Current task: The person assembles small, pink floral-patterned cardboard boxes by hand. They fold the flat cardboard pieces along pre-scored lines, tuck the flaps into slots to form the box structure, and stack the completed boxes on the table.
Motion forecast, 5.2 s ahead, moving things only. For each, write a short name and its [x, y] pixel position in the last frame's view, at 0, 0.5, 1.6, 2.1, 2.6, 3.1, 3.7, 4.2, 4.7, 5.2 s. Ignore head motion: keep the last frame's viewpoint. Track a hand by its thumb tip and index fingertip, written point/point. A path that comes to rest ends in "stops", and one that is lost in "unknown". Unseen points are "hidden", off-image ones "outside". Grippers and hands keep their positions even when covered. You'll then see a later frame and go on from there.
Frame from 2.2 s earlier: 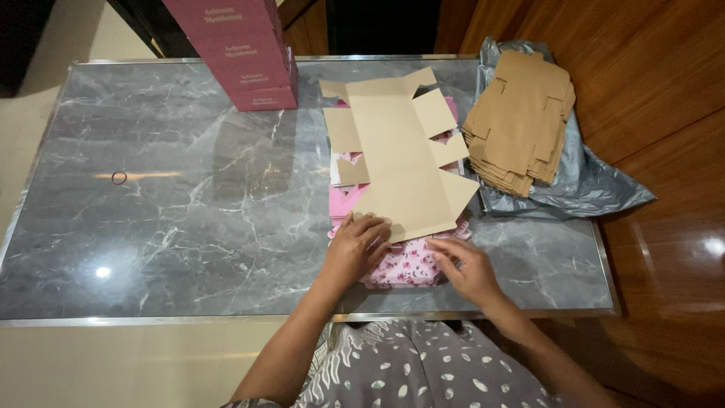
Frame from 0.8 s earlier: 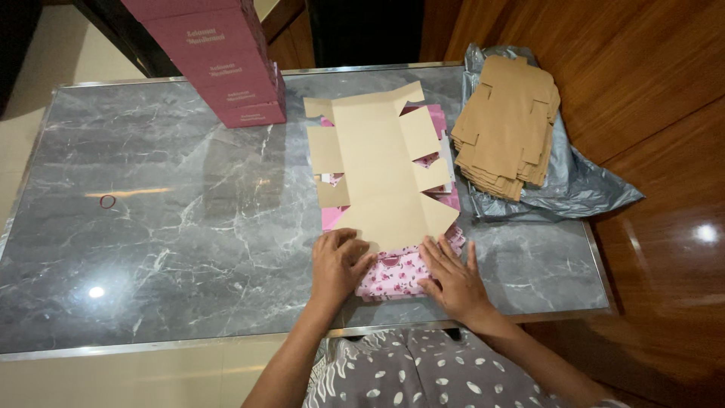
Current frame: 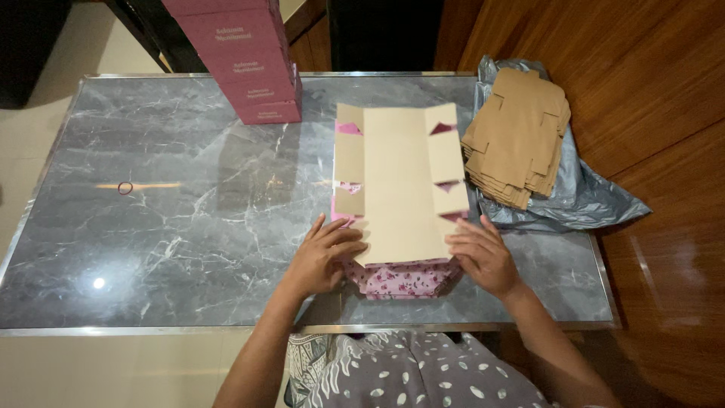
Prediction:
pink floral cardboard box: [399, 185] [410, 182] [409, 180] [405, 220] [394, 212] [404, 200] [413, 194] [407, 191] [382, 211] [376, 216]
left hand: [335, 268]/[362, 246] [376, 214]/[365, 193] [372, 222]/[363, 209] [358, 269]/[352, 266] [358, 219]/[325, 196] [423, 217]/[420, 180] [428, 221]/[417, 179] [325, 183]/[331, 161] [335, 198]/[362, 185] [333, 194]/[365, 187]
right hand: [455, 255]/[454, 253] [428, 252]/[427, 229] [452, 252]/[480, 214] [448, 269]/[450, 238] [438, 249]/[439, 244] [443, 237]/[445, 219] [452, 230]/[446, 217] [417, 269]/[397, 245] [462, 196]/[480, 169] [430, 209]/[429, 188]

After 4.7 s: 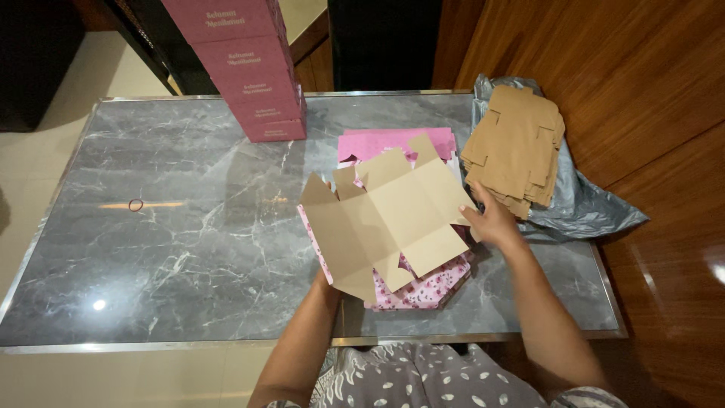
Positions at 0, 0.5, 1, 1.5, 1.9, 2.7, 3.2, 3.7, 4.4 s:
pink floral cardboard box: [383, 222] [377, 226] [372, 227] [372, 235] [406, 243] [411, 251] stops
left hand: [338, 209]/[364, 197] [336, 205]/[366, 198] [332, 201]/[366, 197] [266, 215]/[289, 214] [324, 245]/[321, 225] [341, 212]/[329, 190] [376, 173]/[348, 154] [396, 201]/[381, 174] [331, 203]/[327, 184]
right hand: [460, 206]/[476, 180] [429, 219]/[428, 198] [400, 252]/[406, 212] [484, 230]/[511, 206] [464, 216]/[485, 187] [429, 207]/[429, 177] [415, 211]/[417, 173] [410, 211]/[414, 176] [495, 223]/[493, 208]

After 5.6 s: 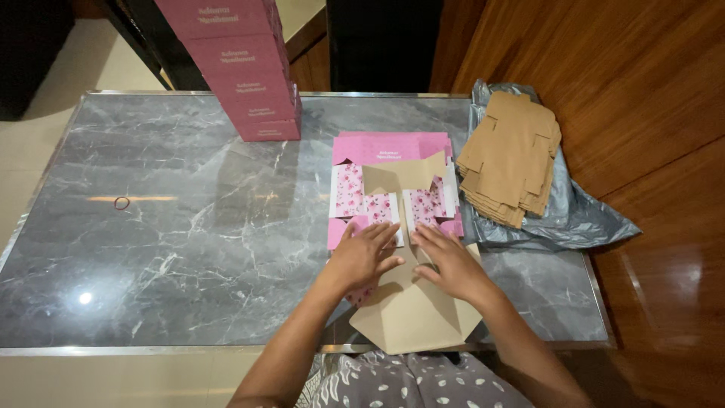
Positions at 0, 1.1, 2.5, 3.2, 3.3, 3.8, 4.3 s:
pink floral cardboard box: [406, 255] [376, 224] [384, 230] [388, 212] [387, 213] [384, 222] [386, 223]
left hand: [403, 261]/[396, 223] [310, 218]/[306, 200] [377, 240]/[366, 200] [414, 264]/[407, 221] [421, 269]/[414, 226] [419, 279]/[416, 237] [319, 245]/[336, 250]
right hand: [415, 271]/[414, 233] [424, 274]/[424, 229] [404, 322]/[402, 267] [397, 314]/[402, 267] [402, 312]/[412, 274] [410, 316]/[417, 298] [408, 314]/[413, 306]

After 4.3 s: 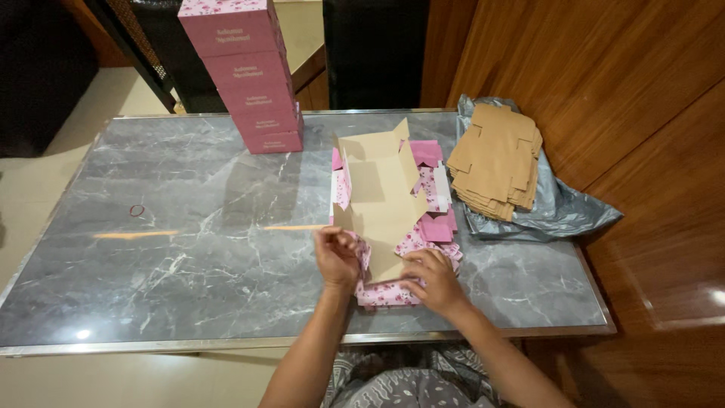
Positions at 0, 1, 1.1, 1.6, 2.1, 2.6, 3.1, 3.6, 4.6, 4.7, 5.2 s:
pink floral cardboard box: [379, 204] [383, 209] [381, 207] [396, 209] [408, 205] [397, 181] [388, 172] [374, 171] [358, 198] [353, 204] [360, 206]
left hand: [320, 228]/[335, 231] [344, 258]/[339, 238] [354, 257]/[348, 236] [421, 263]/[412, 232] [414, 208]/[401, 195] [411, 210]/[415, 196] [416, 212]/[420, 199] [414, 218]/[417, 189] [366, 224]/[365, 222] [369, 226]/[366, 223] [377, 225]/[379, 222]
right hand: [403, 284]/[407, 276] [475, 168]/[492, 155] [479, 172]/[504, 157] [406, 279]/[428, 248] [424, 278]/[422, 257] [436, 235]/[436, 218] [420, 220]/[423, 201] [426, 211]/[426, 190] [407, 250]/[410, 246] [411, 247]/[414, 242] [415, 234]/[419, 231]

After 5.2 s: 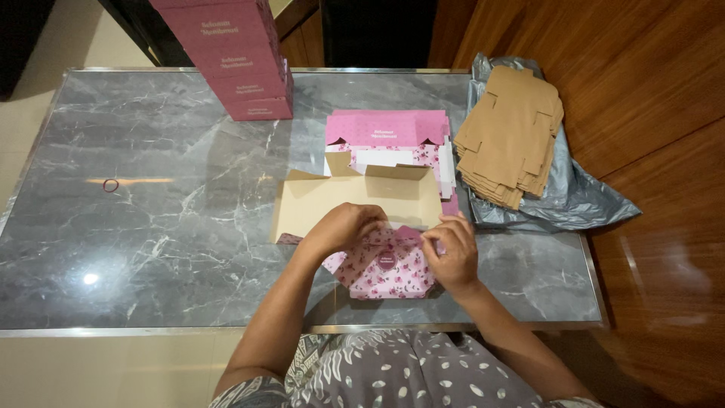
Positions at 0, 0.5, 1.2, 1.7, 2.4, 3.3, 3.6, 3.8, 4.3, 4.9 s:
pink floral cardboard box: [360, 204] [360, 203] [356, 193] [348, 208] [392, 175] [409, 187] [404, 199] [431, 204] [416, 191] [410, 191]
left hand: [379, 226]/[382, 222] [387, 225]/[389, 219] [393, 235]/[394, 227] [394, 224]/[397, 214] [378, 152]/[392, 150] [399, 170]/[414, 192] [412, 201]/[423, 182] [367, 186]/[400, 171] [363, 218]/[367, 205] [387, 209]/[389, 200]
right hand: [421, 236]/[427, 236] [426, 231]/[430, 232] [418, 231]/[424, 226] [413, 223]/[420, 201] [394, 238]/[412, 207] [433, 211]/[439, 190] [440, 207]/[451, 180] [473, 180]/[464, 164] [485, 182]/[468, 178] [421, 216]/[434, 198]

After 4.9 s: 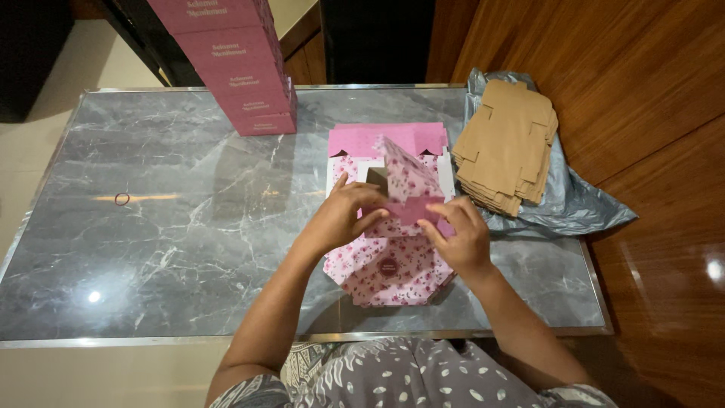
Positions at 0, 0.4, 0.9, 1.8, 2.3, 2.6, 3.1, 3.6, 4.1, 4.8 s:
pink floral cardboard box: [408, 198] [405, 198] [406, 198] [397, 201] [390, 203] [389, 211] [388, 205] [384, 206] [383, 202] [388, 206]
left hand: [386, 216]/[388, 208] [390, 220]/[403, 184] [395, 225]/[398, 190] [363, 236]/[368, 229] [344, 214]/[347, 208] [343, 209]/[341, 210] [332, 222]/[333, 194] [345, 204]/[343, 189] [347, 204]/[344, 198] [354, 218]/[349, 195]
right hand: [420, 223]/[432, 205] [427, 209]/[443, 200] [430, 209]/[442, 206] [452, 178]/[449, 161] [423, 199]/[421, 176] [412, 221]/[412, 179] [411, 213]/[428, 180] [406, 216]/[422, 185] [405, 214]/[423, 183] [408, 216]/[429, 180]

